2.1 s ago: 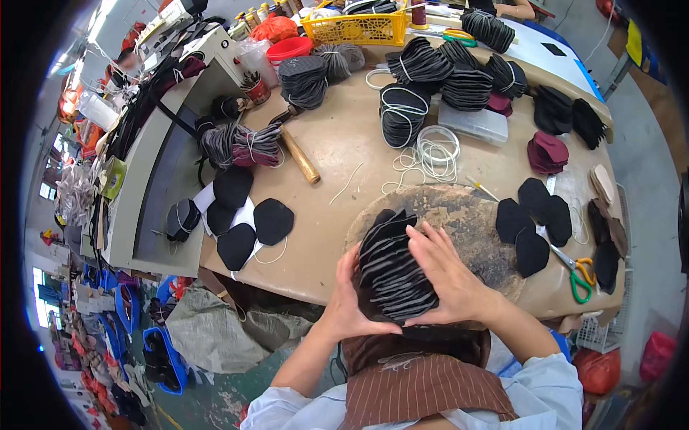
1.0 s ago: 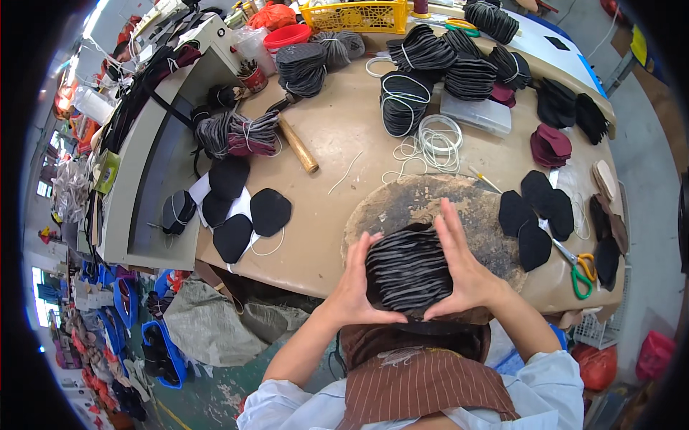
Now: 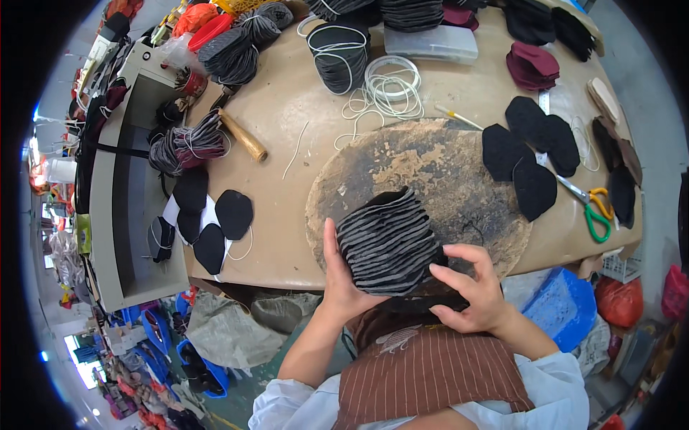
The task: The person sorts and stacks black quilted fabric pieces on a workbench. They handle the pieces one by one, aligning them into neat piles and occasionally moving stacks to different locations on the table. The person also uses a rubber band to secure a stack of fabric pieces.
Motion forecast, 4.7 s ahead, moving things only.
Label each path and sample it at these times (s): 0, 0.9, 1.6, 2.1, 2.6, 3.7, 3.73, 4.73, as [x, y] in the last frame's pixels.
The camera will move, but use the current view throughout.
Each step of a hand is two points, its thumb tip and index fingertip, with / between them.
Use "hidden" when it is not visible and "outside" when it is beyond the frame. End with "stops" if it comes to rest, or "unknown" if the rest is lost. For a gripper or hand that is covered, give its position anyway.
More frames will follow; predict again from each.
right hand: [436, 306]/[434, 270] [436, 295]/[438, 290] [435, 295]/[422, 267] [432, 290]/[428, 278] [418, 294]/[416, 258] [413, 297]/[410, 244] [412, 296]/[411, 244] [412, 295]/[406, 224]

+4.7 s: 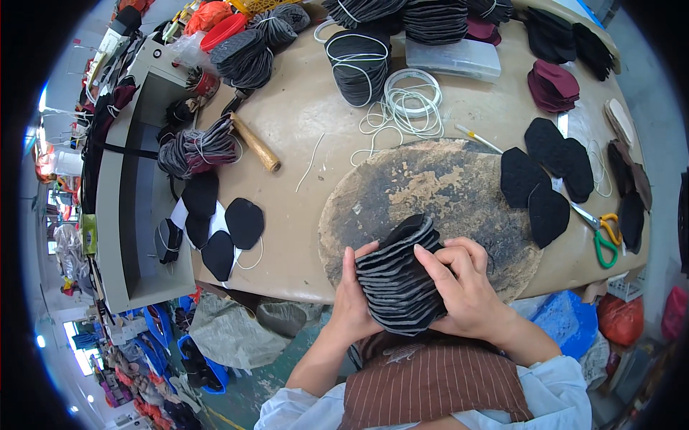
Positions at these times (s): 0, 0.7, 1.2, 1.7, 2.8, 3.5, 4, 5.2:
thick stack of black quilted fabric: [401, 275] [395, 292] [368, 247] [346, 197] [346, 197] [346, 197] [346, 197] [351, 194]
black fabric piece: [217, 256] [217, 256] [217, 256] [231, 247] [431, 274] [431, 281] [432, 281] hidden
black fabric piece: [549, 215] [549, 215] hidden hidden [549, 218] [433, 276] [431, 276] [355, 198]
left hand: [410, 310]/[343, 247] [409, 306]/[369, 271] [321, 279]/[275, 232] [220, 253]/[207, 249] [423, 324]/[429, 304] [419, 335]/[415, 309] [425, 342]/[413, 306] [309, 173]/[327, 167]
right hand: [420, 317]/[420, 250] [426, 294]/[392, 235] [392, 250]/[374, 185] [415, 170]/[406, 127] [555, 220]/[563, 198] [438, 265]/[441, 249] [435, 265]/[439, 249] [375, 201]/[399, 144]

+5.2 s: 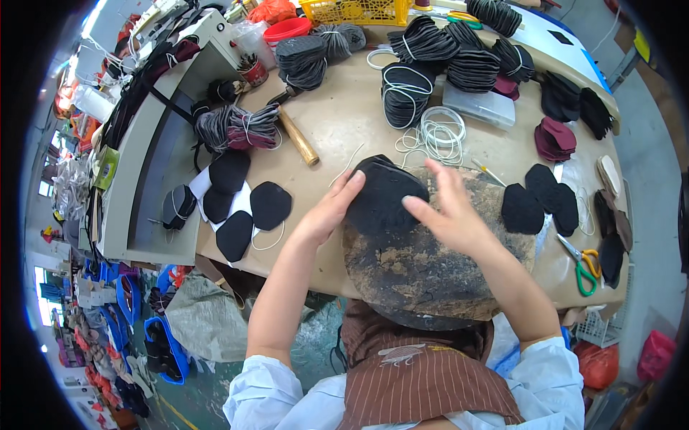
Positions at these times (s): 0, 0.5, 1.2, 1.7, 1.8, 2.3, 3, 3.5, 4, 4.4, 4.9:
thick stack of black quilted fabric: [384, 196] [395, 254] [399, 249] [365, 222] [379, 223] [396, 235] [429, 253] [459, 243] [438, 251] [485, 137] [509, 145]
black fabric piece: [270, 205] [270, 205] [270, 205] [270, 205] [270, 205] [270, 205] [270, 205] [270, 205] [270, 205] [272, 202] [232, 169]
white rubber band: hidden hidden [450, 144] hidden hidden hidden [483, 248] [459, 240] [454, 259] [489, 145] [513, 155]
left hand: [350, 171]/[360, 173] [393, 298]/[344, 213] [394, 285]/[372, 228] [361, 204]/[376, 189] [356, 208]/[375, 196] [348, 242]/[387, 204] [418, 252]/[407, 214] [442, 261]/[428, 207] [440, 271]/[414, 221] [290, 199]/[257, 196] [235, 168]/[209, 158]
right hand: [406, 203]/[429, 164] [412, 290]/[416, 199] [449, 146]/[460, 146] [416, 197]/[415, 190] [418, 200]/[418, 192] [438, 197]/[441, 205] [458, 307]/[462, 195] [511, 269]/[470, 197] [463, 255]/[446, 218] [494, 154]/[514, 127] [531, 187]/[540, 162]

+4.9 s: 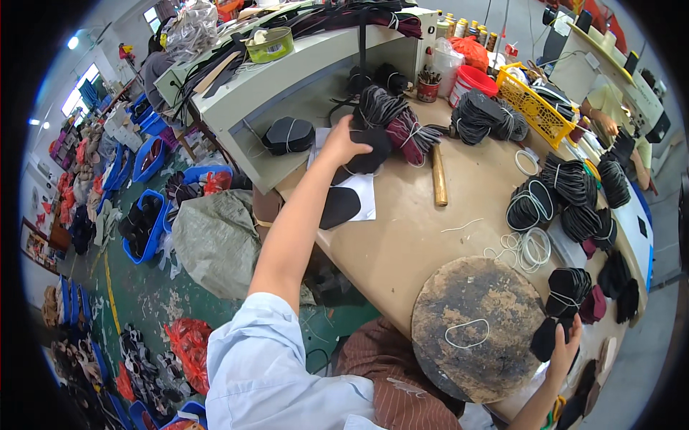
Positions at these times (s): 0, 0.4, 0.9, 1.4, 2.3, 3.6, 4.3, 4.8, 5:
black fabric piece: [368, 150] [360, 144] [325, 157] [326, 148] [497, 306] hidden hidden hidden hidden
black fabric piece: [371, 144] [362, 141] hidden hidden [507, 304] hidden hidden hidden hidden
black fabric piece: [338, 173] [338, 173] [323, 170] [330, 163] hidden hidden hidden hidden hidden
black fabric piece: [545, 340] [545, 340] [545, 340] [547, 333] [563, 356] hidden hidden hidden hidden
black fabric piece: [566, 331] [566, 331] [566, 331] [566, 331] [568, 353] hidden hidden hidden hidden
left hand: [369, 151]/[351, 122] [360, 141]/[349, 130] [331, 165]/[311, 149] [324, 144]/[310, 125] [493, 288]/[492, 279] [493, 333]/[496, 291] [204, 75]/[186, 77] [287, 150]/[294, 128] [293, 140]/[295, 119]
right hand: [559, 328]/[575, 314] [563, 350]/[576, 340] [570, 357]/[582, 351] [544, 335]/[557, 330] [560, 358]/[574, 357] [521, 324]/[537, 291] [480, 322]/[485, 319] stops

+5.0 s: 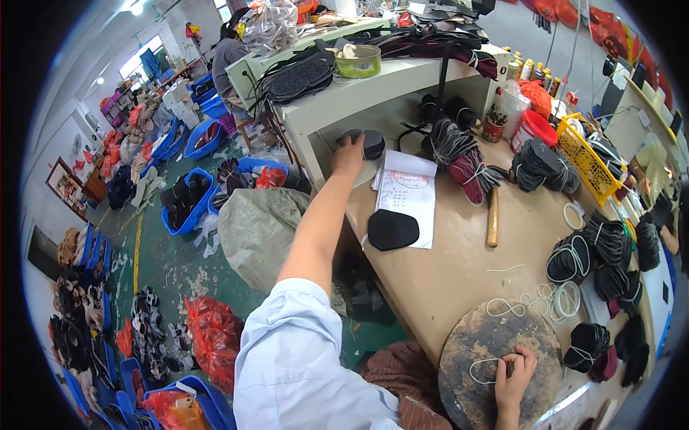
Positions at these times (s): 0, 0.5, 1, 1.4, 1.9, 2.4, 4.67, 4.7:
thick stack of black quilted fabric: [587, 347] [587, 347] [587, 347] [587, 347] [587, 347] [587, 347] [549, 377] [551, 376]
small tied grey fabric bundle: [363, 144] [369, 178] [350, 280] [277, 335] hidden hidden hidden hidden
white rubber band: [581, 354] [581, 354] hidden hidden hidden hidden [544, 389] [546, 387]
single white cord loop: [487, 371] [487, 371] [502, 366] [507, 359] [504, 362] [559, 375] hidden hidden
left hand: [356, 155]/[361, 135] [357, 189]/[362, 181] [342, 294]/[352, 277] [269, 334]/[279, 333] [219, 329]/[223, 332] [311, 297]/[303, 278] [544, 292]/[550, 242] [547, 288]/[553, 239]
right hand: [501, 365]/[507, 363] [508, 362]/[512, 361] [529, 350]/[529, 348] [531, 339]/[535, 332] [531, 342]/[533, 337] [578, 363]/[578, 351] [548, 383]/[561, 366] [551, 379]/[562, 364]

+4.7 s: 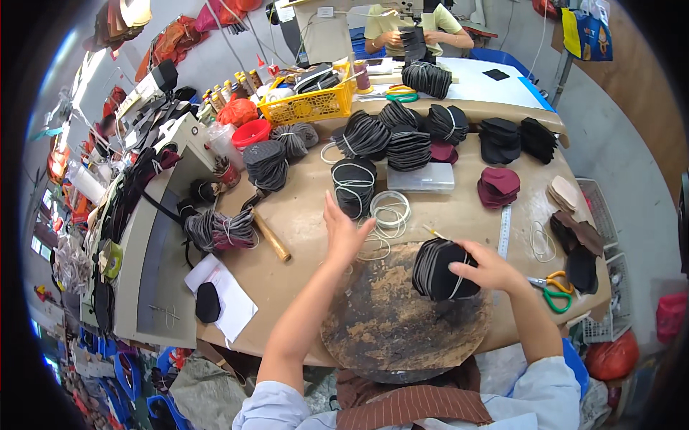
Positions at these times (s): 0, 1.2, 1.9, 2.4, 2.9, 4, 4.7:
thick stack of black quilted fabric: [446, 270] [444, 278] [440, 280] [440, 280] [441, 280] [432, 281] [421, 295]
white rubber band: [460, 276] [459, 290] [457, 291] [460, 290] [459, 292] [442, 283] [438, 293]
tangle of white cord loops: [376, 228] [363, 228] [338, 255] [244, 263] [251, 269] stops
left hand: [371, 221]/[329, 193] [369, 231]/[361, 225] [340, 253]/[330, 256] [262, 261]/[251, 255] [349, 253]/[350, 245] [419, 284]/[396, 250] [421, 309]/[404, 280]
right hand: [450, 271]/[452, 245] [456, 295]/[460, 258] [454, 298]/[458, 258] [457, 299]/[461, 261] [456, 298]/[460, 260] [468, 284]/[464, 265] [450, 288]/[455, 286]

